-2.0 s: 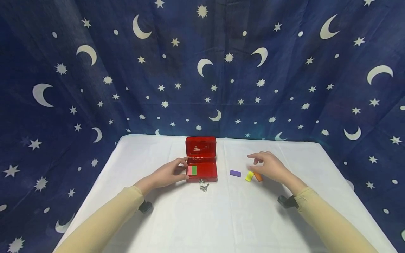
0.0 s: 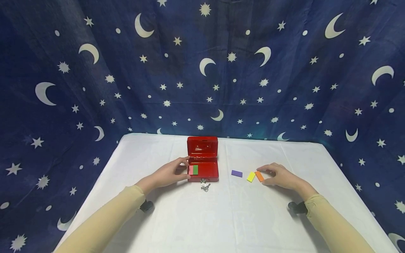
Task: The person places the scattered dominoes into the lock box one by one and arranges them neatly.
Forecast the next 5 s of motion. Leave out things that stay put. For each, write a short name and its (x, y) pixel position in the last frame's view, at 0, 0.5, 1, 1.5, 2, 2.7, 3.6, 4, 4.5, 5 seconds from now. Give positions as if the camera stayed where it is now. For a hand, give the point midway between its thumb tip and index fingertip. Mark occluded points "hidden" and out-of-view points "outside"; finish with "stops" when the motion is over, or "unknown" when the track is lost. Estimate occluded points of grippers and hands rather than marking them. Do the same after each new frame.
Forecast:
orange domino: (259, 176) (260, 177) (260, 176) (260, 176) (260, 176) (260, 176) (252, 168) (237, 165) (225, 164) (216, 164)
right hand: (261, 178) (262, 178) (262, 178) (262, 178) (263, 178) (263, 178) (255, 170) (240, 167) (228, 165) (219, 165)

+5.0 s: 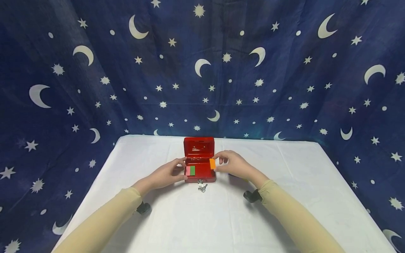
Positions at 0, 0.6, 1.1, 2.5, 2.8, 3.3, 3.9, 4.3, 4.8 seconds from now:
orange domino: (213, 164) (204, 164) (198, 168) (198, 170) stops
right hand: (215, 165) (207, 166) (201, 169) (200, 172) stops

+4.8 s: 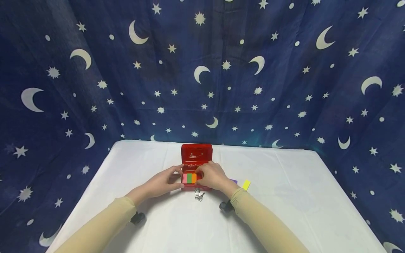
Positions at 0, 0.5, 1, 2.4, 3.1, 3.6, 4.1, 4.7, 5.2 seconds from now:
right hand: (197, 180) (196, 178) (209, 172) (248, 183) (250, 187) stops

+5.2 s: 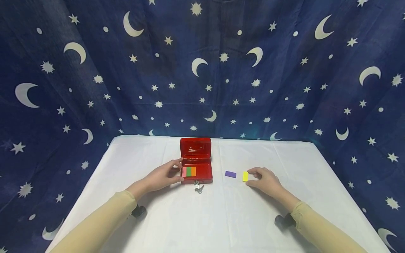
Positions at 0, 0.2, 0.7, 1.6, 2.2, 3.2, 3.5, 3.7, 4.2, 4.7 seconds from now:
yellow domino: (246, 176) (245, 176) (245, 176) (245, 176) (245, 176) (240, 167) (233, 165) (229, 164) (219, 163) (213, 165)
right hand: (249, 179) (249, 179) (249, 179) (249, 179) (249, 179) (244, 169) (236, 167) (232, 166) (222, 165) (216, 167)

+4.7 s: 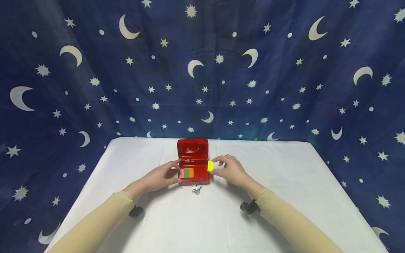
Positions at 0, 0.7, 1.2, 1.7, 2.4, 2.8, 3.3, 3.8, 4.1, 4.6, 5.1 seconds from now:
yellow domino: (210, 166) (204, 167) (200, 167) (196, 170) stops
right hand: (213, 168) (207, 169) (203, 170) (199, 172) stops

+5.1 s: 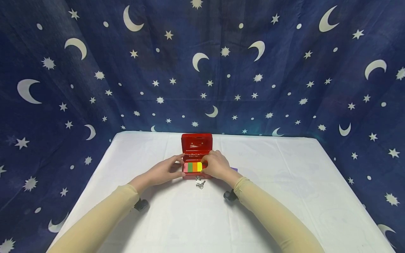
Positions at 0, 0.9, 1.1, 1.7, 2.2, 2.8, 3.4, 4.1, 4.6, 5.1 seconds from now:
right hand: (203, 169) (201, 167) (201, 166) (203, 163) (204, 161) (219, 156) (236, 163) (241, 170) (239, 172) (239, 174)

